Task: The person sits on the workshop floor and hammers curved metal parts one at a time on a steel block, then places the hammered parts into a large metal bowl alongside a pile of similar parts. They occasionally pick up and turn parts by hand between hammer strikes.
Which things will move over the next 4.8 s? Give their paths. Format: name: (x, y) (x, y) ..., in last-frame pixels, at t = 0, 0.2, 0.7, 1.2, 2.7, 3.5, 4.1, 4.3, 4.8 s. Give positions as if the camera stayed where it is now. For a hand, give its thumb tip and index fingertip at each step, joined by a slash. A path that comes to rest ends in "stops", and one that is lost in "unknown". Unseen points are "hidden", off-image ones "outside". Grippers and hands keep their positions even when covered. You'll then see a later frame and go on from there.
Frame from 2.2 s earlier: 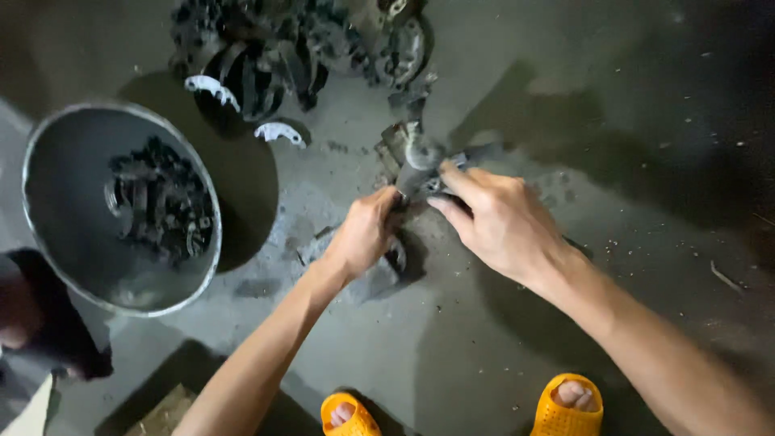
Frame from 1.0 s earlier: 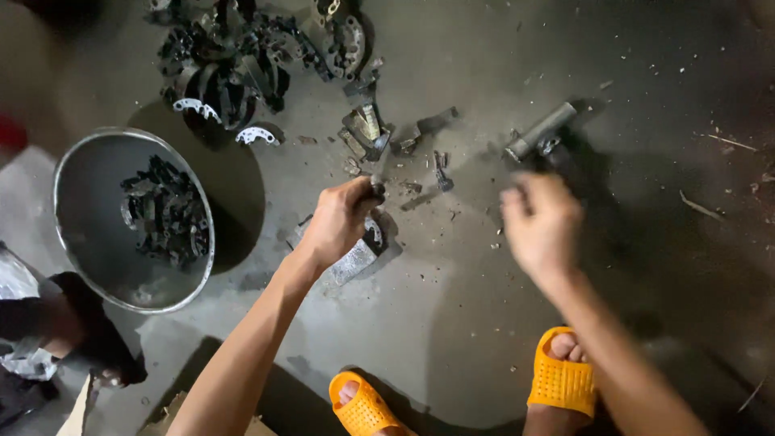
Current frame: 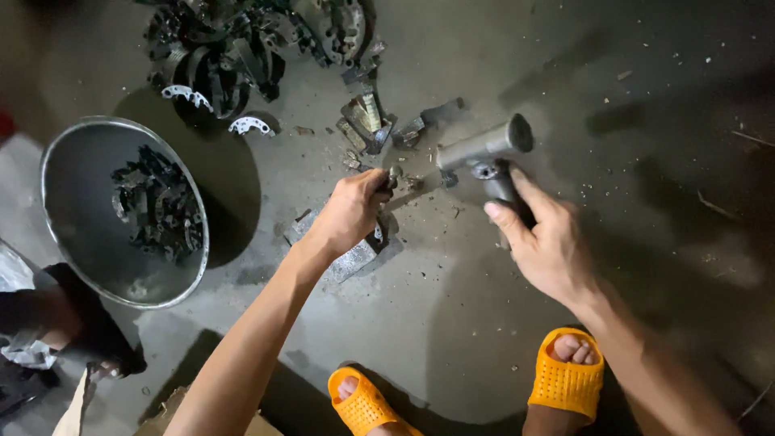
metal hammer: (492, 165) (457, 165) (415, 166) (447, 171) (607, 208) hidden hidden hidden hidden
dark worn curved clutch shoes: (389, 185) (388, 188) (387, 200) (379, 206) (357, 214) (325, 387) (339, 403) (336, 416) outside
left hand: (381, 198)/(385, 198) (383, 199)/(386, 198) (379, 213)/(381, 206) (367, 228)/(378, 216) (363, 229)/(355, 217) (289, 425)/(225, 420) outside outside outside
right hand: (491, 204)/(501, 171) (460, 206)/(465, 165) (440, 199)/(442, 159) (451, 211)/(462, 168) (615, 211)/(644, 196) (442, 375)/(394, 365) (469, 380)/(447, 381) (473, 386)/(452, 390) outside

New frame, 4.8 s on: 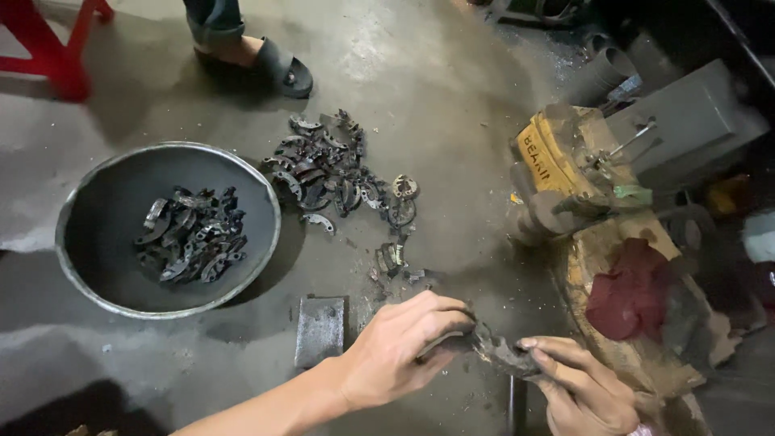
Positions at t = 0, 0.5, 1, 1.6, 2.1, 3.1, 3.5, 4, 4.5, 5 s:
metal hammer: (515, 390) (515, 390) (515, 390) (515, 390) (515, 390) (515, 390) (515, 390) (543, 287) (538, 285) (530, 301)
dark worn curved clutch shoes: (490, 346) (493, 364) (492, 362) (492, 360) (495, 358) (456, 326) (241, 238) (150, 225) stops
silver curved clutch shoe: (318, 219) (318, 219) (318, 219) (318, 219) (318, 219) (318, 219) (318, 219) (318, 219) (316, 231) (161, 247)
left hand: (455, 350)/(466, 321) (465, 365)/(475, 337) (467, 365)/(478, 336) (462, 362)/(474, 329) (457, 363)/(470, 329) (427, 354)/(421, 331) (248, 257)/(234, 245) (310, 240)/(301, 242) (323, 234)/(311, 239) (287, 334)/(259, 297)
right hand: (527, 371)/(534, 360) (529, 392)/(539, 378) (534, 394)/(544, 376) (528, 388)/(541, 370) (527, 389)/(543, 368) (486, 341)/(485, 318) (520, 360)/(531, 349) (507, 349)/(521, 361) (510, 355)/(522, 364) (509, 346)/(522, 353)

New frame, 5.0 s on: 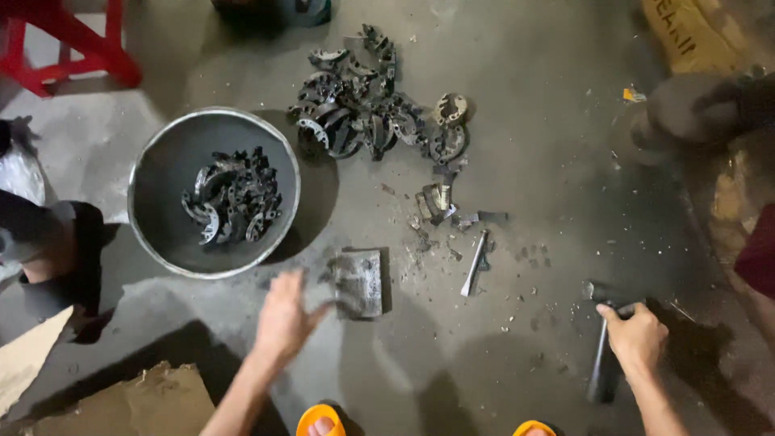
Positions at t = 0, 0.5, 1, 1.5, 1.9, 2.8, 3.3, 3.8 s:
metal hammer: (609, 309) (583, 277) (572, 252) (574, 257) (563, 262) (528, 278) stops
steel block: (356, 283) (378, 272) (385, 268) stops
dusty linked clutch shoe assembly: (449, 126) (449, 126) (449, 126) (470, 127) (454, 170) (384, 311) (403, 312) (392, 310)
left hand: (329, 303)/(298, 268) (371, 313)/(351, 276) (415, 202)/(416, 190) (463, 142)/(457, 144) (428, 158)/(438, 155) (359, 299)/(368, 285) (361, 296)/(375, 298) (391, 325)/(389, 289)
right hand: (603, 311)/(623, 320) (577, 303)/(597, 301) (555, 290)/(572, 286) (551, 287)/(570, 284) (546, 281)/(563, 281) (409, 298)/(398, 290) (409, 279)/(425, 268) (420, 267)/(416, 289)

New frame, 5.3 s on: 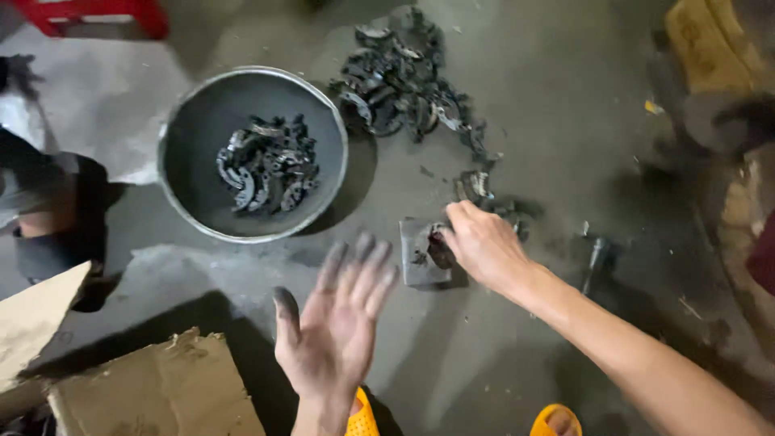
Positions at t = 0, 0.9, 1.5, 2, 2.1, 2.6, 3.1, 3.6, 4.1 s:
dusty linked clutch shoe assembly: hidden (334, 216) (334, 216) (334, 216) (334, 216) (334, 216) (332, 255) (332, 268) (380, 257)
left hand: (280, 299)/(342, 250) (257, 358)/(346, 281) (261, 360)/(350, 281) (269, 368)/(339, 308) (271, 368)/(335, 319) (347, 269)/(329, 234) (362, 263)/(380, 224) (304, 248)/(328, 229) (372, 278)/(353, 254)
right hand: (445, 236)/(447, 213) (425, 321)/(421, 295) (425, 333)/(424, 302) (434, 323)/(430, 307) (429, 325)/(429, 306) (425, 281)/(424, 227) (664, 334)/(688, 342) outside (559, 431)/(570, 419)

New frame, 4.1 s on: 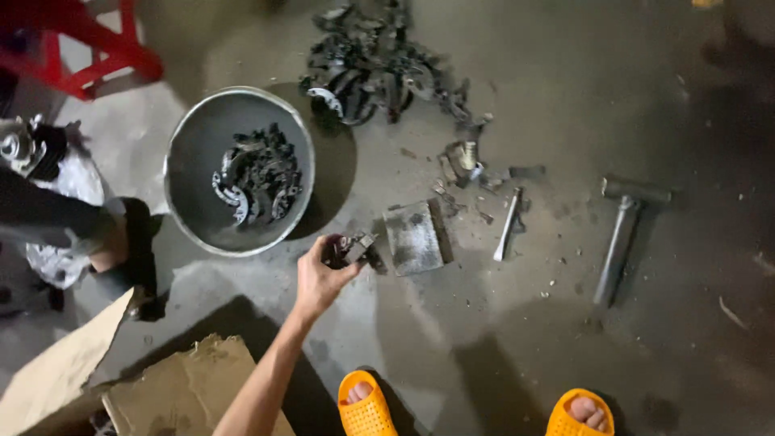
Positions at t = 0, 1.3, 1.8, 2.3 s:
dusty linked clutch shoe assembly: (351, 251) (312, 298) (309, 291) (278, 306)
left hand: (363, 268)/(343, 245) (334, 300)/(338, 275) (352, 311)/(352, 273) (336, 315)/(339, 280)
right hand: (602, 410)/(615, 398) (385, 250)/(379, 252) (372, 271)/(376, 237) (369, 290)/(350, 259)

